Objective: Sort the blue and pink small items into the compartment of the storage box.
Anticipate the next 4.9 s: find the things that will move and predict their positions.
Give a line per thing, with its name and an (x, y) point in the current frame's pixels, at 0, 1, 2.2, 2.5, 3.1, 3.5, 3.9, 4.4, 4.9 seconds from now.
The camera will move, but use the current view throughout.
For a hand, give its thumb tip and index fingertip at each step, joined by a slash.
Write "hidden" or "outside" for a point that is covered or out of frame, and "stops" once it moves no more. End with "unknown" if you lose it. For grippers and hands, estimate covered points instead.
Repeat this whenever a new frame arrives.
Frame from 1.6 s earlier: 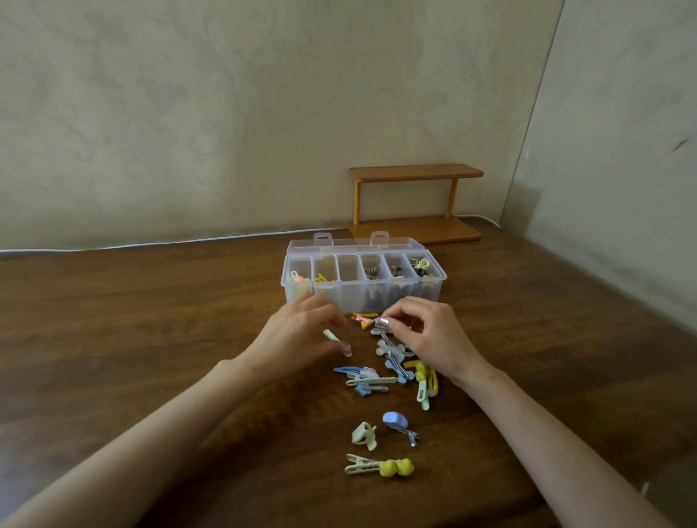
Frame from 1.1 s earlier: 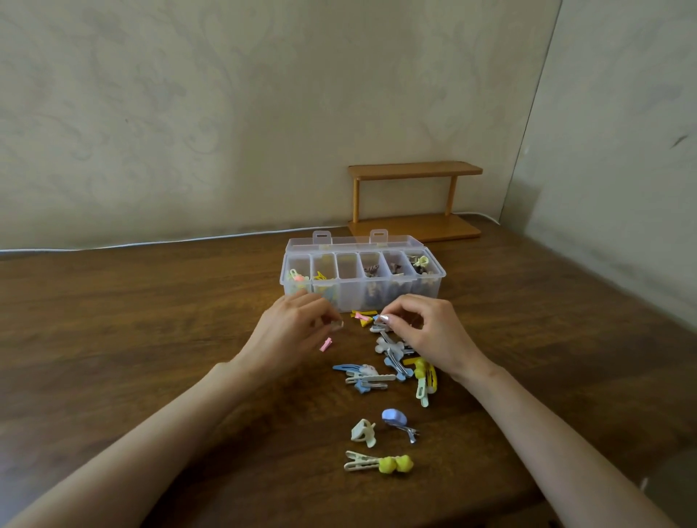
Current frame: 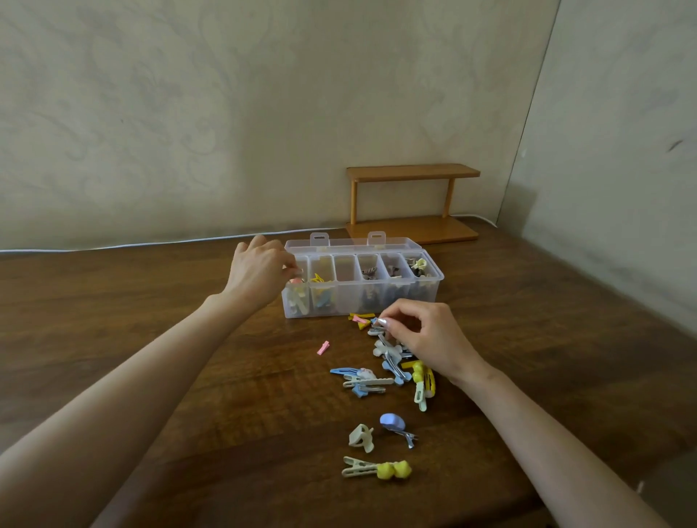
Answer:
long cream hair clip: (368, 382) (368, 382) (372, 385) (366, 376) (354, 326) (291, 271) (291, 272) hidden hidden
left hand: (300, 264)/(295, 263) (295, 241)/(291, 240) (364, 393)/(367, 369) (357, 378)/(357, 364) (339, 330)/(339, 325) (276, 271)/(275, 267) (284, 260)/(283, 247) (301, 282)/(298, 270) (362, 356)/(357, 346)
right hand: (380, 320)/(376, 323) (381, 321)/(376, 325) (375, 376)/(373, 362) (376, 371)/(377, 365) (389, 324)/(383, 325) (387, 325)/(381, 324) (389, 324)/(382, 325) (400, 327)/(388, 325) (402, 325)/(391, 327)

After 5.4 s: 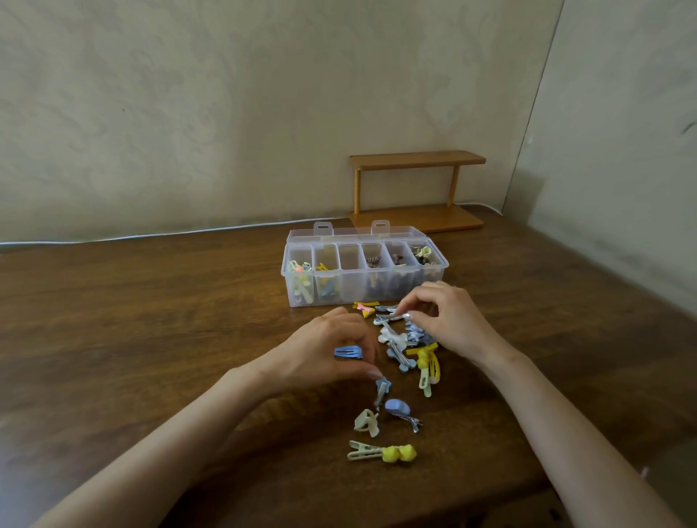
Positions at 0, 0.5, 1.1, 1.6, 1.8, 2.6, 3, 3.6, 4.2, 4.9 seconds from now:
cream claw clip: (367, 421) (380, 369) (371, 328) (384, 248) (375, 262) stops
cream clip with yellow balls: (382, 452) (382, 452) (382, 452) (382, 452) (382, 452) (382, 452) (380, 445) (297, 235) (303, 259) hidden
left hand: (383, 376)/(371, 365) (386, 367)/(380, 361) (375, 331)/(368, 320) (344, 303)/(350, 296) (339, 303)/(344, 296) (399, 407)/(381, 389) (376, 446)/(375, 428) (290, 232)/(291, 227) (303, 237)/(297, 248) (322, 270)/(325, 260)
right hand: (407, 313)/(396, 314) (401, 313)/(392, 311) (367, 342)/(366, 318) (385, 253)/(390, 246) (376, 250)/(380, 234) (412, 300)/(406, 297) (413, 304)/(406, 302) (411, 306)/(404, 301) (409, 305)/(401, 302) (414, 395)/(408, 372)

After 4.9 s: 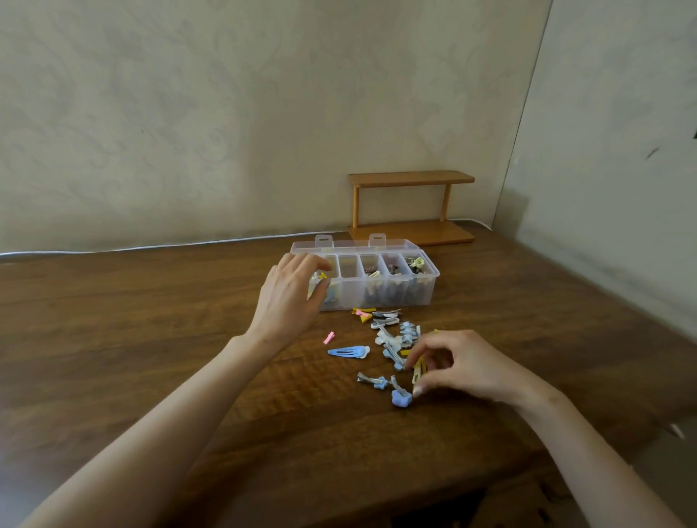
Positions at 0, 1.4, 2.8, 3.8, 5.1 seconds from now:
pale green clip with yellow ornament: (418, 371) (299, 244) (300, 270) stops
slim gray metal hair clip: (386, 315) (386, 315) (386, 315) (381, 320) (345, 249)
left hand: (324, 277)/(327, 268) (297, 253)/(285, 254) (349, 292)/(350, 287) (361, 315)/(365, 298) (340, 254)/(329, 258)
right hand: (407, 389)/(402, 369) (394, 282)/(383, 281) (401, 291)/(394, 287) (387, 313)/(388, 313) (374, 315)/(374, 310)

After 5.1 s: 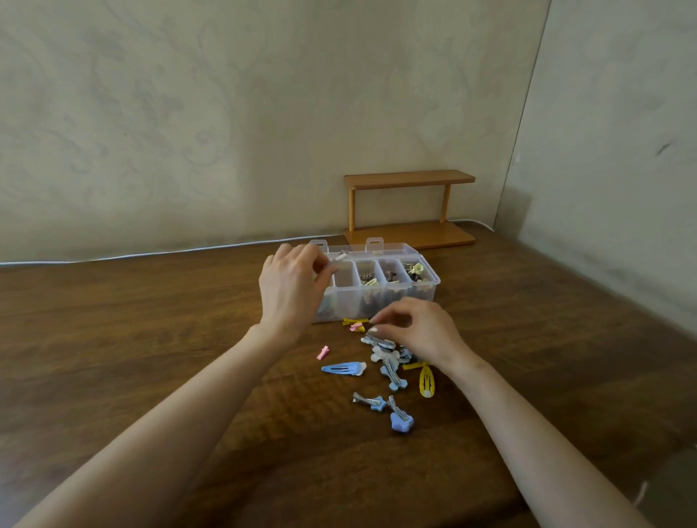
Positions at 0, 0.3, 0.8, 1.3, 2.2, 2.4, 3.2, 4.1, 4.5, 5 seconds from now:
slim gray metal hair clip: (339, 258) (350, 279) hidden hidden hidden hidden hidden hidden hidden hidden
small gray decorated hair clip: (377, 342) (370, 340) (368, 342) (367, 329) (332, 273) hidden hidden hidden hidden hidden
small silver hair clip: hidden hidden hidden (387, 352) (379, 350) (376, 347) (372, 326) hidden hidden hidden
gray flower hair clip: (384, 356) (384, 356) (384, 356) (384, 356) (384, 356) (384, 356) (384, 356) (382, 360) (379, 346) (377, 340)
left hand: (333, 263)/(321, 268) (338, 265)/(330, 265) (358, 322)/(356, 315) (368, 330)/(365, 320) (342, 273)/(331, 263) (338, 276)/(331, 268) (369, 327)/(366, 325) (341, 273)/(337, 264) (351, 306)/(353, 293) (372, 340)/(373, 325)
right hand: (370, 328)/(371, 322) (365, 338)/(368, 328) (364, 341)/(367, 332) (370, 329)/(372, 319) (376, 344)/(371, 344) (373, 341)/(368, 339) (375, 324)/(365, 318) (373, 372)/(367, 357) (369, 354)/(372, 339) (383, 344)/(371, 323)

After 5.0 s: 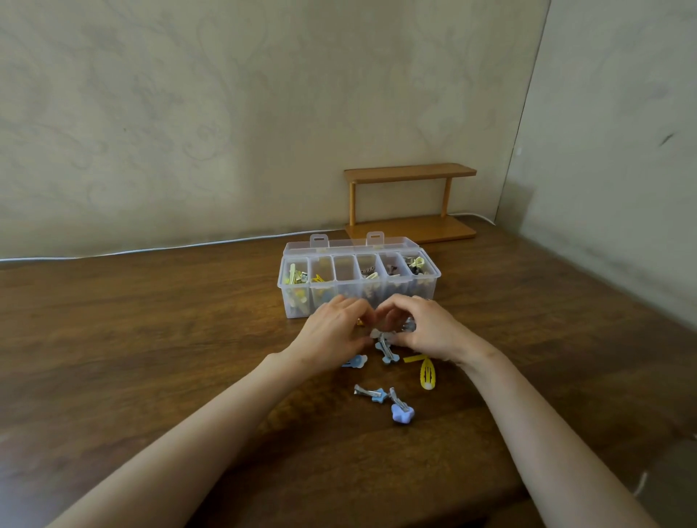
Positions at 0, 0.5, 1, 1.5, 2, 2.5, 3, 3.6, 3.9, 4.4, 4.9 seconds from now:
pink and yellow hair clip: (358, 321) (358, 321) (358, 321) (358, 321) hidden hidden hidden hidden (362, 328) (360, 331) (332, 275)
gray flower hair clip: (378, 333) (375, 320) (340, 265) hidden hidden hidden hidden hidden hidden hidden hidden
blue-gray flower hair clip: (387, 349) (387, 349) (387, 349) (393, 344) (383, 312) (377, 314) (340, 261) hidden hidden hidden hidden
left hand: (373, 333)/(374, 318) (367, 316)/(366, 312) (332, 270)/(329, 270) (329, 263)/(328, 261) (385, 316)/(375, 307) (372, 304)/(370, 301) (330, 242)/(328, 241) (333, 247)/(334, 244) (343, 279)/(343, 275) (362, 327)/(357, 319) (334, 272)/(324, 273)
right hand: (384, 337)/(372, 316) (388, 314)/(385, 304) (369, 347)/(369, 337) (372, 347)/(361, 334) (382, 321)/(382, 300) (383, 316)/(378, 299) (373, 328)/(353, 315) (367, 332)/(348, 320) (366, 334)/(357, 310) (364, 318)/(363, 313) (368, 317)/(358, 305)

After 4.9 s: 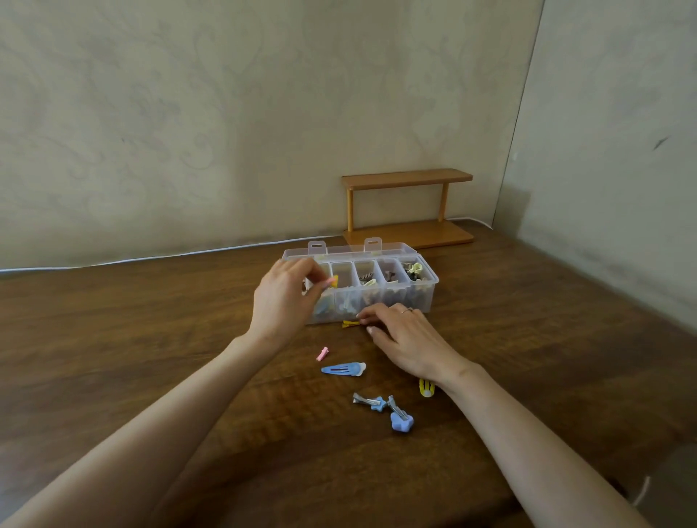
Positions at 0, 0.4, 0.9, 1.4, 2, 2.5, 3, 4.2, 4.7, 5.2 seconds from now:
blue snap hair clip: (344, 369) (344, 369) (344, 369) (344, 369) (344, 369) (344, 369) (344, 369) (346, 366) (343, 357) (316, 293)
small pink hair clip: (322, 354) (322, 354) (322, 354) (322, 354) (322, 354) (322, 354) (324, 352) (349, 264) hidden hidden
thin yellow hair clip: (352, 323) (366, 334) (368, 340) (366, 328) hidden hidden hidden hidden hidden hidden
left hand: (331, 280)/(321, 280) (343, 255)/(337, 256) (359, 311)/(353, 307) (367, 326)/(362, 327) (345, 258)/(335, 255) (332, 309)/(329, 304) (327, 355)/(328, 334) (336, 364)/(328, 359) (332, 353)/(327, 349) (301, 292)/(296, 293)
right hand: (366, 325)/(356, 312) (369, 332)/(358, 317) (367, 337)/(367, 331) (366, 333)/(361, 319) (378, 308)/(376, 284) (371, 316)/(367, 298) (346, 338)/(337, 329) (351, 261)/(347, 258) (385, 288)/(379, 287) (402, 300)/(395, 298)

